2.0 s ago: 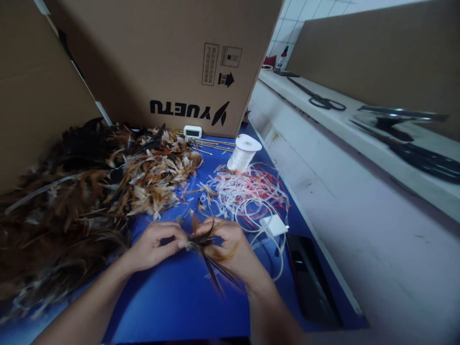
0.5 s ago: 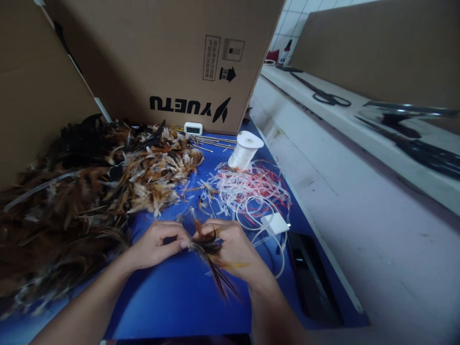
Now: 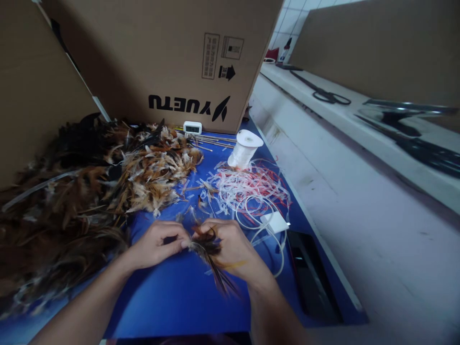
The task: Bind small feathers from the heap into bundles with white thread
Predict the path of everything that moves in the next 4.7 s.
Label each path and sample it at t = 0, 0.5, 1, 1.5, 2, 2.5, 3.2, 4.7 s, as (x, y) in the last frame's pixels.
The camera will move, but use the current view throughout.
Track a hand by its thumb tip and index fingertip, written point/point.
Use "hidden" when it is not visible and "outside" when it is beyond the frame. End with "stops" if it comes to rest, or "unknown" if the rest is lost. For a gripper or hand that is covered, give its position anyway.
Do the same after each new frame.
bundle of brown feathers: (204, 248) (203, 247) (202, 246) (203, 246) (195, 232) (130, 193) (115, 182) (128, 185)
left hand: (188, 242)/(186, 249) (188, 242)/(187, 249) (189, 242)/(186, 250) (188, 240)/(186, 249) (181, 235)/(175, 245) (133, 211)/(129, 223) (120, 200)/(114, 212) (132, 202)/(126, 210)
right hand: (191, 247)/(197, 249) (196, 243)/(197, 234) (194, 245)/(199, 228) (197, 245)/(200, 230) (214, 210)/(217, 204) (199, 214)/(195, 214) (184, 197)/(181, 198) (200, 179)/(205, 181)

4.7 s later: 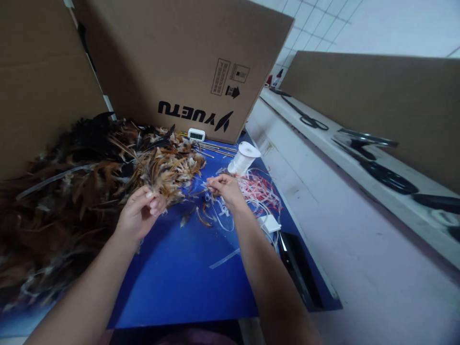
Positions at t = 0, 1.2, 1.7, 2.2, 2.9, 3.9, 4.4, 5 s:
bundle of brown feathers: (153, 180) (160, 181) (160, 181) (156, 180) (160, 182) (163, 184) (168, 184) (188, 194)
small single feather: hidden hidden hidden hidden (217, 192) (207, 188) (215, 195) (194, 210)
left hand: (157, 196)/(148, 203) (162, 199)/(151, 205) (164, 201)/(151, 207) (162, 198)/(151, 206) (164, 199)/(156, 204) (166, 199)/(157, 206) (169, 202)/(163, 206) (187, 207)/(182, 210)

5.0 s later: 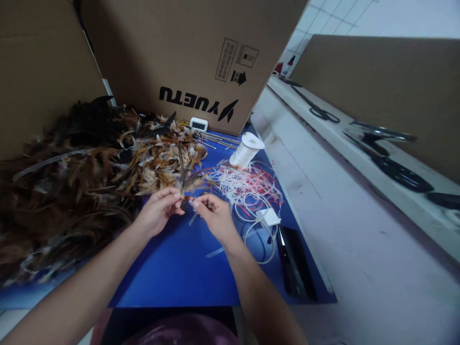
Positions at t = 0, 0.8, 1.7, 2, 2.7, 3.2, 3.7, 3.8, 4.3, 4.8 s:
bundle of brown feathers: (185, 182) (188, 182) (189, 183) (190, 184) (205, 202) (205, 205) (204, 204) stops
small single feather: (191, 199) (198, 203) (201, 209) (200, 209) hidden hidden hidden hidden hidden hidden
left hand: (184, 195)/(179, 199) (185, 195)/(182, 198) (186, 196)/(181, 200) (186, 196)/(181, 202) (197, 210)/(195, 215) (200, 215)/(197, 220) (198, 212)/(195, 218) (197, 211)/(194, 217) stops
right hand: (194, 202)/(195, 206) (206, 198)/(206, 202) (212, 196)/(213, 204) (212, 198)/(212, 202) (197, 207)/(200, 211) (197, 208)/(201, 207) (197, 212)/(201, 222) (197, 210)/(200, 222) (195, 209)/(199, 221) (197, 206)/(201, 216)

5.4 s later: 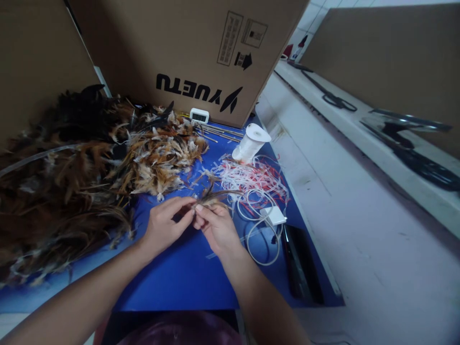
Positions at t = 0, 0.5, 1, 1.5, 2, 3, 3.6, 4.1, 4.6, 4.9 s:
bundle of brown feathers: (208, 200) (210, 204) (206, 201) (200, 207) (210, 209) (205, 200) (200, 202) (194, 196) (196, 204) (201, 204)
left hand: (191, 210)/(195, 202) (190, 209)/(197, 207) (186, 203)/(192, 202) (193, 210)/(199, 212) (195, 209)/(194, 207) (194, 209)/(193, 211) (197, 212)/(198, 214) (193, 215)/(200, 214) (192, 209)/(195, 211) (193, 211)/(195, 213)

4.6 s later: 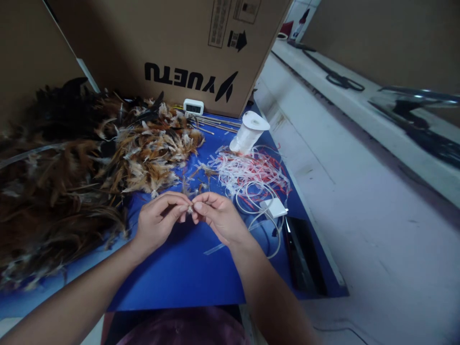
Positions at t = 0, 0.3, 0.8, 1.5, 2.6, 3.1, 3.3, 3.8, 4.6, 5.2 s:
bundle of brown feathers: (189, 200) (194, 200) (195, 202) (188, 216) (192, 231) (194, 235) (194, 235) (193, 233) (194, 233) (195, 229)
left hand: (185, 206)/(188, 207) (187, 208)/(188, 210) (189, 208)/(189, 210) (192, 216)/(182, 209) (193, 229)/(189, 215) (195, 234)/(191, 218) (195, 233)/(192, 221) (195, 230)/(195, 229) (196, 228)/(193, 227) (196, 222)/(190, 223)
right hand: (194, 204)/(194, 204) (194, 206)/(195, 203) (193, 207)/(203, 195) (190, 216)/(195, 209) (187, 237)/(194, 223) (191, 241)/(196, 229) (189, 239)/(197, 229) (189, 236)/(201, 228) (190, 235)/(199, 228) (191, 227)/(201, 225)

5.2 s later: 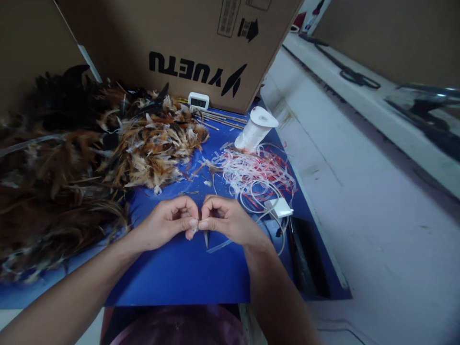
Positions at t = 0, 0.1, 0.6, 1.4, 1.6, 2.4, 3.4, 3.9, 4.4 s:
bundle of brown feathers: (200, 227) (200, 226) (195, 215) (194, 211) (193, 207) (194, 202) (194, 199) (196, 195) (200, 190)
left hand: (201, 220)/(195, 221) (201, 219)/(195, 220) (198, 211)/(191, 213) (194, 207)/(189, 208) (194, 203)/(188, 204) (193, 202)/(186, 201) (192, 205)/(187, 203) stops
right hand: (196, 225)/(206, 223) (196, 222)/(207, 221) (196, 213)/(199, 216) (199, 208)/(194, 210) (200, 208)/(191, 208) (203, 209)/(187, 204) (201, 205)/(197, 210) (198, 207)/(195, 210) (196, 202)/(195, 206)

